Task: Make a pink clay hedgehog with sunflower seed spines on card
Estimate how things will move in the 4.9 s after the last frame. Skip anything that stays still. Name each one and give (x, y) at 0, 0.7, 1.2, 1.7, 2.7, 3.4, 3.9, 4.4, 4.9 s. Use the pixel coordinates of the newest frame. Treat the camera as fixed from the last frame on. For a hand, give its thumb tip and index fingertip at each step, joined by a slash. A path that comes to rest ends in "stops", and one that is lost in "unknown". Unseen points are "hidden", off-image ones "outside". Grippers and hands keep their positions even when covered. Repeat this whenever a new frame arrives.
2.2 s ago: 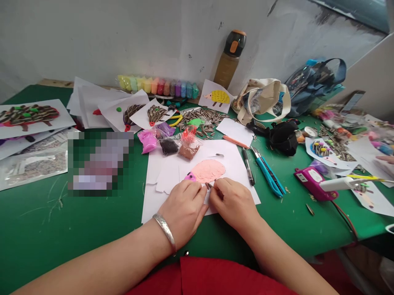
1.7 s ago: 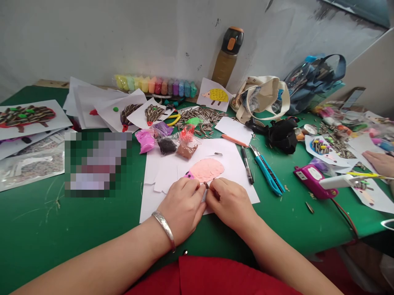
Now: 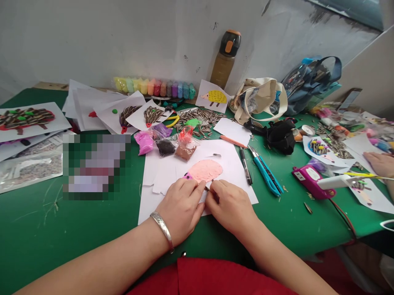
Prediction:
striped sunflower seed: (207, 188) (218, 178) (218, 175) (220, 177) (205, 186) (216, 184) (215, 182) stops
left hand: (203, 202)/(207, 185) (202, 202)/(209, 184) (203, 203)/(209, 185) (202, 205)/(205, 193) (201, 206)/(203, 197) (201, 205)/(206, 194) stops
right hand: (213, 192)/(215, 199) (221, 181)/(222, 187) (221, 179)/(221, 181) (225, 180)/(224, 183) (211, 186)/(206, 188) (222, 181)/(216, 184) (222, 181)/(215, 184) (222, 178)/(215, 182) (220, 177)/(214, 180)

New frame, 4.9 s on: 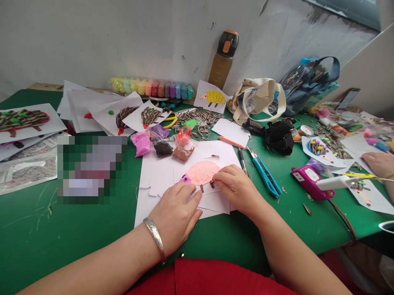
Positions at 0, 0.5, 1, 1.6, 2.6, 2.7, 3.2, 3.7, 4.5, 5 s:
striped sunflower seed: (212, 182) (213, 180) (213, 180) (212, 180) (202, 186) (202, 185) (202, 187) (202, 188) (206, 185) (204, 187)
right hand: (219, 179)/(212, 182) (217, 178)/(211, 180) (217, 178)/(211, 180) (217, 179)/(211, 180) (208, 184)/(202, 187) (209, 183)/(203, 186) (208, 187)/(203, 189) (208, 189)/(203, 191) (211, 185)/(207, 188) (209, 189)/(206, 191)

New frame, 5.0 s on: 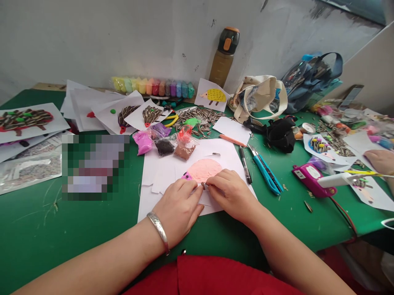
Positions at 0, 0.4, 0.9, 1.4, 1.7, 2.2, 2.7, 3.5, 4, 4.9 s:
striped sunflower seed: (206, 184) (206, 185) (200, 189) (201, 188) (200, 188) (201, 190) (203, 192) (208, 188) (217, 186) (215, 185)
left hand: (200, 203)/(205, 191) (200, 204)/(199, 201) (202, 206)/(199, 203) (201, 205)/(198, 204) (201, 205)/(199, 203) (201, 205)/(198, 205) (200, 205)/(198, 204) (201, 206)/(206, 190) (202, 205)/(206, 191) (201, 206)/(203, 195)
right hand: (210, 186)/(207, 188) (212, 189)/(208, 191) (206, 191)/(202, 197) (206, 190)/(203, 198) (206, 189)/(203, 197) (207, 191)/(203, 199) (209, 194)/(205, 201) (214, 191)/(210, 195) (222, 190)/(220, 191) (219, 189)/(217, 192)

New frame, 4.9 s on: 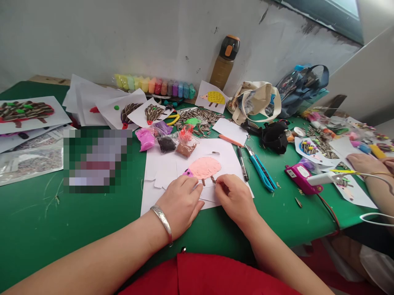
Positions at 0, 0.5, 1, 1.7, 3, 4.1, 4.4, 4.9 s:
right hand: (219, 184)/(216, 187) (220, 184)/(218, 187) (222, 183)/(218, 183) (221, 183)/(220, 188) (221, 182)/(221, 187) (217, 186)/(219, 194) stops

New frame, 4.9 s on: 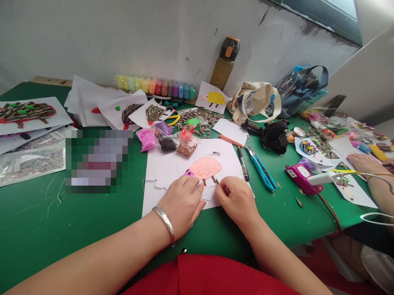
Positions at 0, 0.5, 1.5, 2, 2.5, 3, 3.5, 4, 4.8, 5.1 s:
striped sunflower seed: (217, 182) (208, 183) (221, 175) (220, 169) (216, 177) (215, 175) (215, 176) (216, 174) (216, 179) (216, 179)
right hand: (222, 186)/(223, 194) (212, 185)/(214, 195) (227, 180)/(226, 185) (225, 172)/(220, 170) (222, 177)/(216, 179) (220, 175)/(215, 177) (220, 174)/(215, 176) (221, 174)/(215, 175) (222, 178)/(216, 180) (223, 178)/(217, 180)

